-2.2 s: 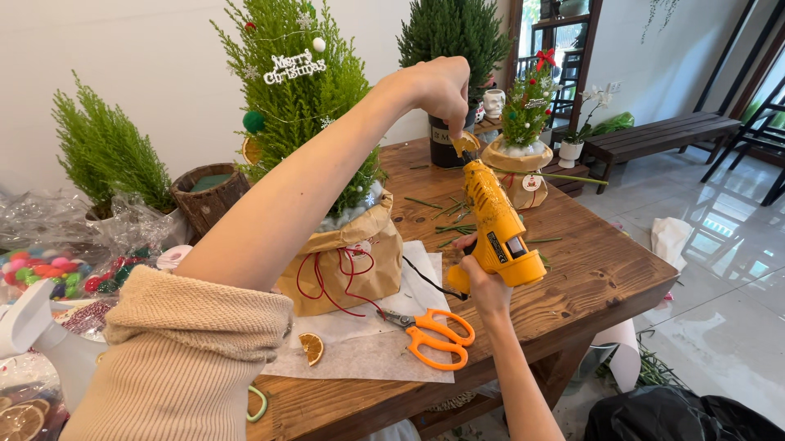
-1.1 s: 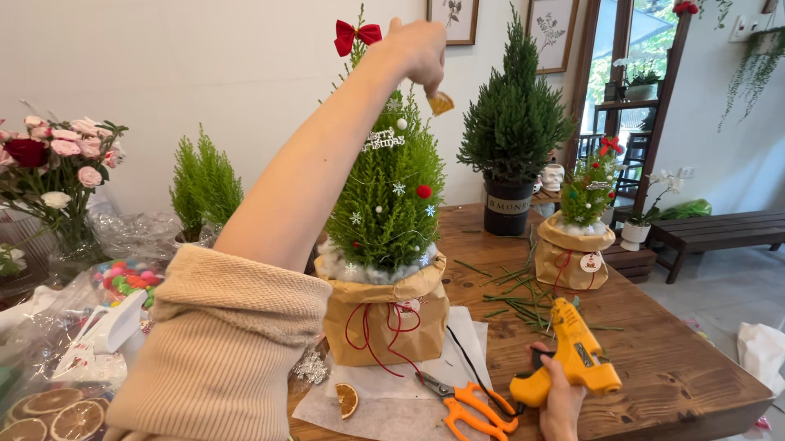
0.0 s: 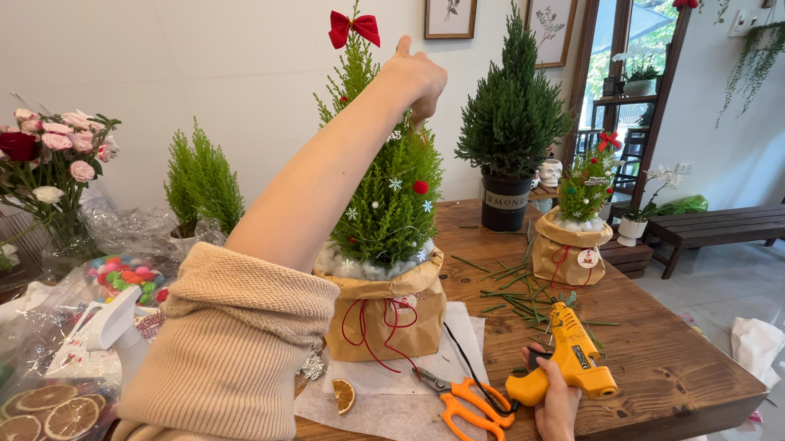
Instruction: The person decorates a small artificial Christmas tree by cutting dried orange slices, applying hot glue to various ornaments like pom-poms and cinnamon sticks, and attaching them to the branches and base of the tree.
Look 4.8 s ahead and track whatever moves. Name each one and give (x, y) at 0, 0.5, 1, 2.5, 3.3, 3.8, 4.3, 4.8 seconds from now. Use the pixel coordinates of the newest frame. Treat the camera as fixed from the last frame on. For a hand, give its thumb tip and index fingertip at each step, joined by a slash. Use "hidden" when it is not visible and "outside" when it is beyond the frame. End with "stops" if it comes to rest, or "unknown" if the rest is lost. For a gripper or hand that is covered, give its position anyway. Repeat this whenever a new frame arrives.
left hand: (418, 129)/(420, 104) (413, 113)/(417, 108) (424, 129)/(422, 119) (417, 113)/(419, 116) (416, 111)/(415, 116) (417, 118)/(418, 118) (424, 113)/(428, 105) (423, 48)/(442, 67)

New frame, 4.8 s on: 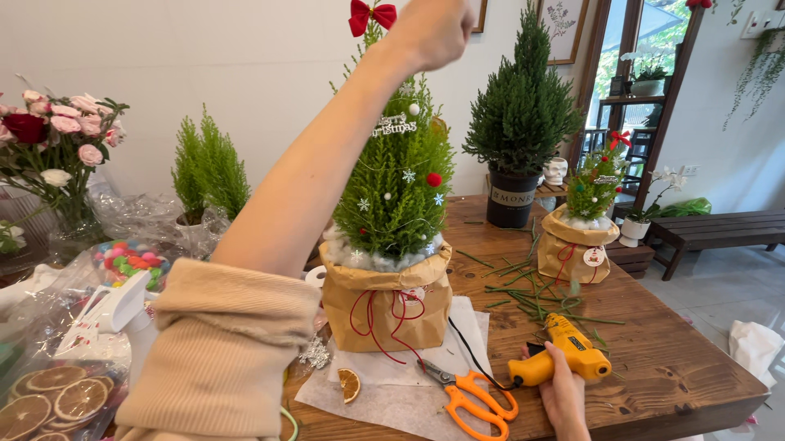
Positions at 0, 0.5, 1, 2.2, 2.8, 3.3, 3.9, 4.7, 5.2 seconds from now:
yellow hot glue gun: (569, 350) (544, 363) stops
left hand: (441, 38)/(460, 57) (250, 89)/(255, 89) (99, 178)/(81, 181) (116, 239)/(108, 229) (113, 242)/(106, 232) (115, 243)/(107, 233) (116, 244)/(109, 233) (407, 376)/(403, 358) (325, 410)/(326, 396)
right hand: (548, 342)/(553, 348) (544, 364)/(545, 384) (457, 141)/(453, 125) (436, 127)/(434, 127) (437, 127)/(430, 122) (439, 127)/(431, 122) (444, 128)/(435, 120) (411, 392)/(411, 384) (376, 440)/(376, 432)

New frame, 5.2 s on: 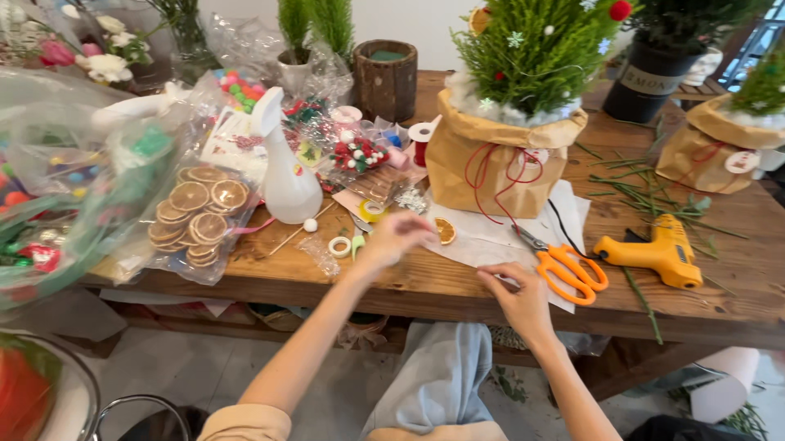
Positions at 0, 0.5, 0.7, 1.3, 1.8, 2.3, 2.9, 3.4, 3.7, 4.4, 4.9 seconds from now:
clear bag of cinnamon sticks: (378, 186) (378, 186) (378, 186) (378, 186) (345, 168) (368, 207) (365, 203) (346, 206) (355, 191) (371, 200) (365, 205)
bag of red, white and green ornaments: (358, 154) (345, 136) (346, 126) (343, 124) (396, 125) (390, 143) stops
left hand: (435, 241)/(437, 231) (354, 171)/(350, 161) (359, 168)/(347, 163) (336, 160)/(325, 153) (348, 137)/(355, 114) (377, 203)/(380, 203) (388, 195)/(382, 198) (364, 184)/(361, 172) (346, 177)/(344, 178) (355, 174)/(356, 182) (368, 174)/(368, 181)
right hand: (477, 275)/(478, 268) (453, 267)/(449, 267) (458, 266)/(454, 267) (451, 265)/(447, 269) (440, 215)/(428, 212) (386, 190)/(381, 195) (381, 194)/(378, 193) (373, 171)/(368, 173) (368, 174)/(364, 177) (383, 191)/(380, 196) (384, 201)/(382, 204)

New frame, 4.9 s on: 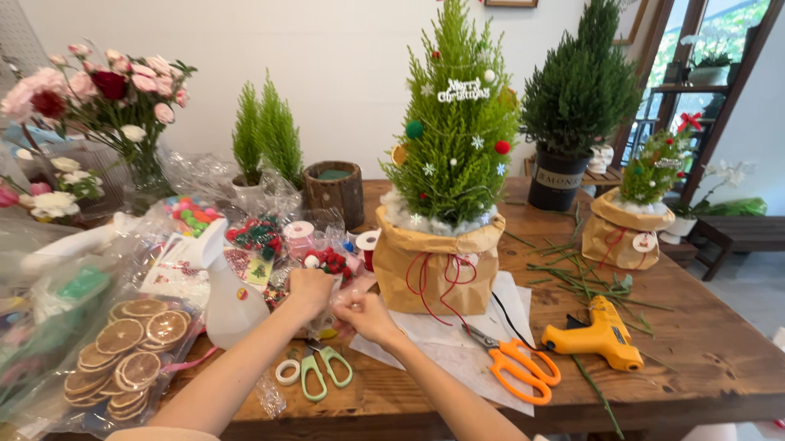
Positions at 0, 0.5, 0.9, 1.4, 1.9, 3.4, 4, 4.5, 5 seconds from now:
orange-handled scissors: (515, 364) (515, 364) (515, 364) (515, 364) (515, 364) (525, 373) (499, 406) (497, 414) (495, 404)
clear bag of cinnamon sticks: (316, 318) (316, 317) (293, 310) (321, 324) stops
cinnamon stick: hidden hidden (305, 277) (354, 192) (436, 276) (427, 334) (458, 348) (460, 358) (430, 289)
left hand: (320, 284)/(321, 290) (322, 286)/(322, 290) (308, 264)/(312, 259) (334, 172)/(333, 173) (449, 246)/(445, 245) (410, 336)/(414, 338) (446, 348)/(448, 350) (452, 365)/(449, 359) (447, 359)/(446, 358)
right hand: (335, 312)/(334, 315) (347, 318)/(344, 313) (354, 320)/(353, 320) (428, 314)/(423, 312) (433, 300)/(424, 297) (533, 408)/(514, 367) (475, 360)/(469, 414) (460, 385)/(466, 408) (469, 398)/(478, 396)

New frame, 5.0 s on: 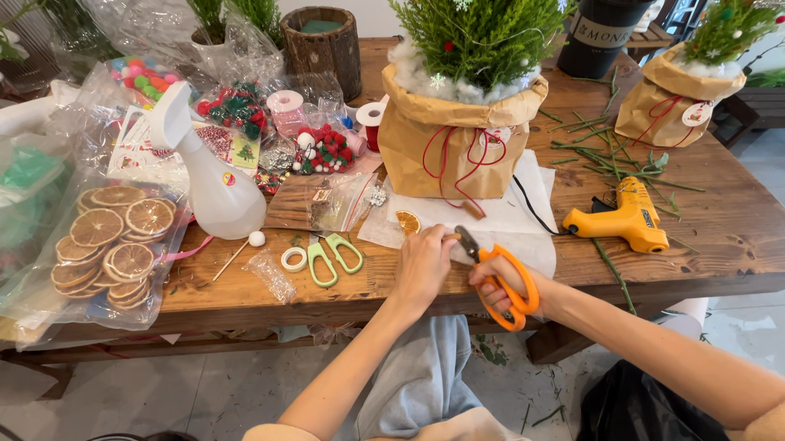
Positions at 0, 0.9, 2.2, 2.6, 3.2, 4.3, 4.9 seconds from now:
yellow hot glue gun: (626, 216) (626, 216) (645, 220) (640, 221) (647, 216) (747, 164) (698, 153)
orange-handled scissors: (498, 282) (514, 257) stops
cinnamon stick: (441, 167) outside outside outside outside outside (555, 32)
left hand: (454, 242)/(453, 240) outside outside outside outside (557, 2)/outside (544, 32)/outside
right hand: (475, 278)/(484, 276) (524, 251)/(531, 233) (649, 231)/(618, 245) (584, 210)/(614, 240) (596, 205)/(605, 209) (671, 183)/(684, 171) (618, 168)/(626, 165)

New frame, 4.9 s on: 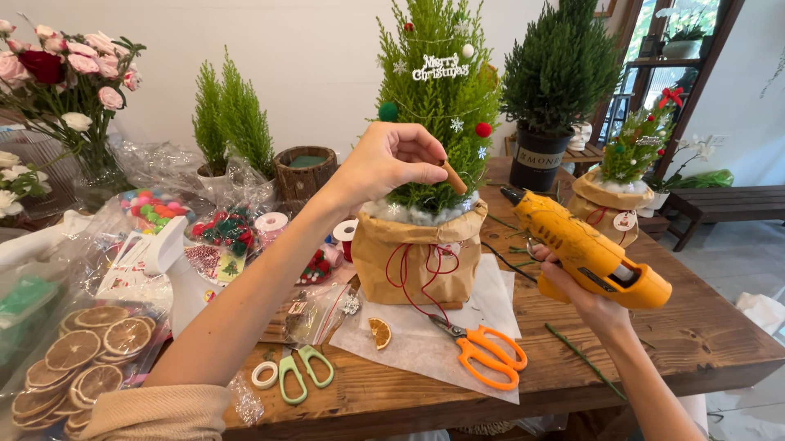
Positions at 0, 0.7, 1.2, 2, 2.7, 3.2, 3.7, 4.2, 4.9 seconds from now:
yellow hot glue gun: (581, 251) (564, 248) (562, 250) (590, 261) (612, 313) stops
cinnamon stick: (454, 178) (463, 198) (461, 195) (424, 97) (392, 36) (399, 47) (403, 46) stops
left hand: (446, 178)/(444, 157) (457, 198)/(465, 174) (454, 195)/(463, 171) (411, 95)/(417, 81) (382, 33)/(380, 20) (393, 48)/(394, 36) (399, 46)/(403, 28) (400, 39)/(401, 22) (394, 42)/(396, 39)
right hand: (531, 264)/(537, 261) (520, 266)/(526, 268) (522, 273)/(523, 268) (552, 276)/(553, 271) (584, 314)/(574, 304) stops

